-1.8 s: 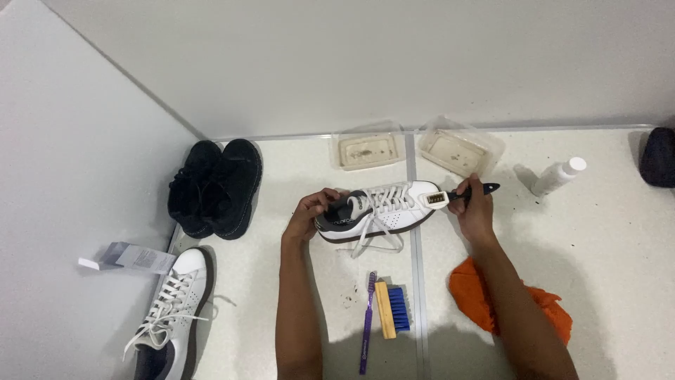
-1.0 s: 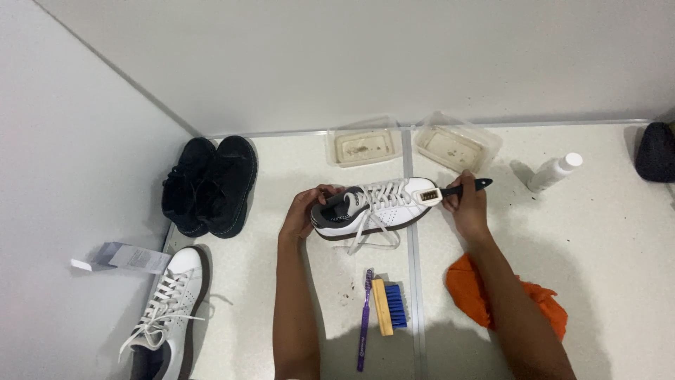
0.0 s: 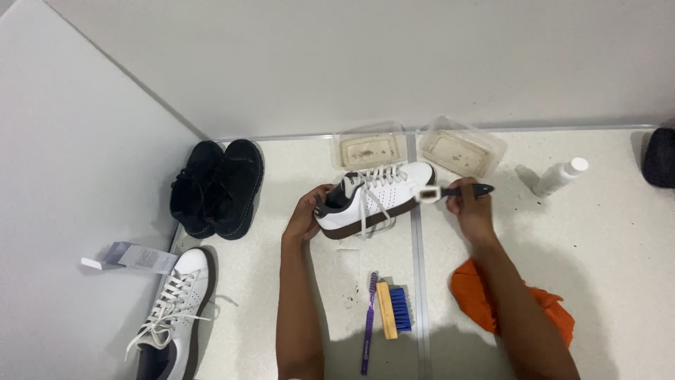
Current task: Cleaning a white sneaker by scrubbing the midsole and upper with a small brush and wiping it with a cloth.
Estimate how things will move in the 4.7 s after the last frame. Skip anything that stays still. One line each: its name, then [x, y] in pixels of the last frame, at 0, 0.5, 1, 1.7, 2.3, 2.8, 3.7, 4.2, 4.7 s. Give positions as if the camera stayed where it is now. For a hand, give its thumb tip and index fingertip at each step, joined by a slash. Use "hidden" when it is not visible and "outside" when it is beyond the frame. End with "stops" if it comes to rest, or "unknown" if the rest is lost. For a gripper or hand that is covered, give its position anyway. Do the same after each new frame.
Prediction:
small brush with black handle and white head: [454, 192] [440, 198] [443, 193] [445, 191] [444, 191] [444, 190] [433, 194] [431, 195] [424, 202]
right hand: [463, 181]/[451, 189] [446, 188]/[435, 195] [448, 186]/[437, 189] [452, 183]/[442, 187] [450, 184]/[445, 183] [448, 183]/[465, 178] [454, 182]/[449, 182] [454, 182]/[448, 183] [441, 189]/[448, 192]

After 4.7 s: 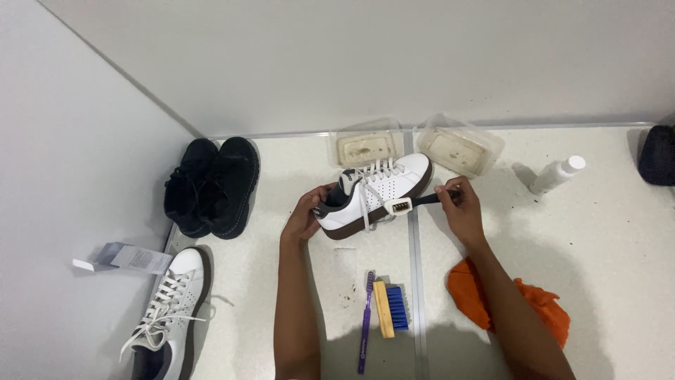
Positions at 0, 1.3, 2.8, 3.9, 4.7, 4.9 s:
small brush with black handle and white head: [423, 201] [426, 199] [423, 201] [425, 197] [425, 190] [429, 183]
right hand: [440, 187]/[446, 191] [454, 177]/[448, 195] [420, 201]/[426, 199] [424, 199]/[434, 194] [429, 193]/[433, 191] [434, 191]/[438, 188]

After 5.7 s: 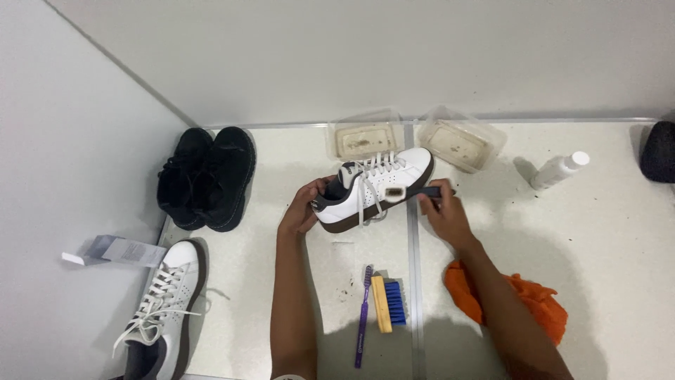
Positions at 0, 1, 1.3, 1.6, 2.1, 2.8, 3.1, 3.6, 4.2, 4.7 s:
small brush with black handle and white head: [418, 193] [427, 187] [426, 186] [432, 183] [428, 184] [427, 187] [426, 188] [432, 184] [434, 182] [422, 191]
right hand: [420, 196]/[427, 192] [429, 190]/[436, 189] [426, 192]/[434, 190] [432, 185]/[439, 188] [427, 188]/[437, 189] [426, 190]/[435, 190] [426, 192]/[433, 191] [431, 187]/[438, 187] [431, 187]/[440, 187] [420, 197]/[429, 193]

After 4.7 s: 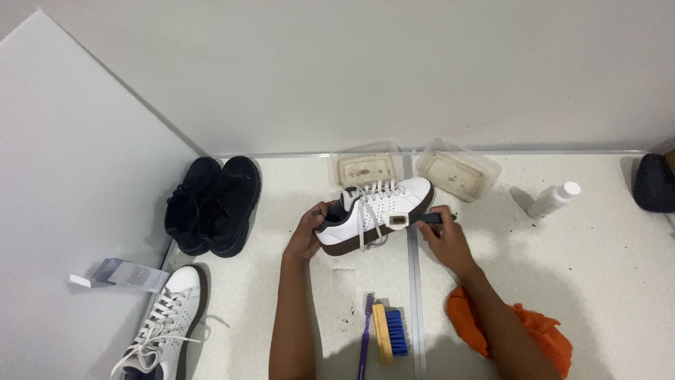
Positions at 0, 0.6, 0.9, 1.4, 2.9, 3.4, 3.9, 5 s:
small brush with black handle and white head: [421, 218] [427, 213] [429, 210] [424, 218] [427, 215] [438, 205] [422, 218] [436, 206]
right hand: [419, 224]/[428, 220] [426, 218]/[434, 214] [429, 215]/[436, 213] [424, 217]/[433, 218] [424, 218]/[433, 216] [438, 208]/[445, 210] [420, 223]/[429, 219] [434, 209]/[444, 213]

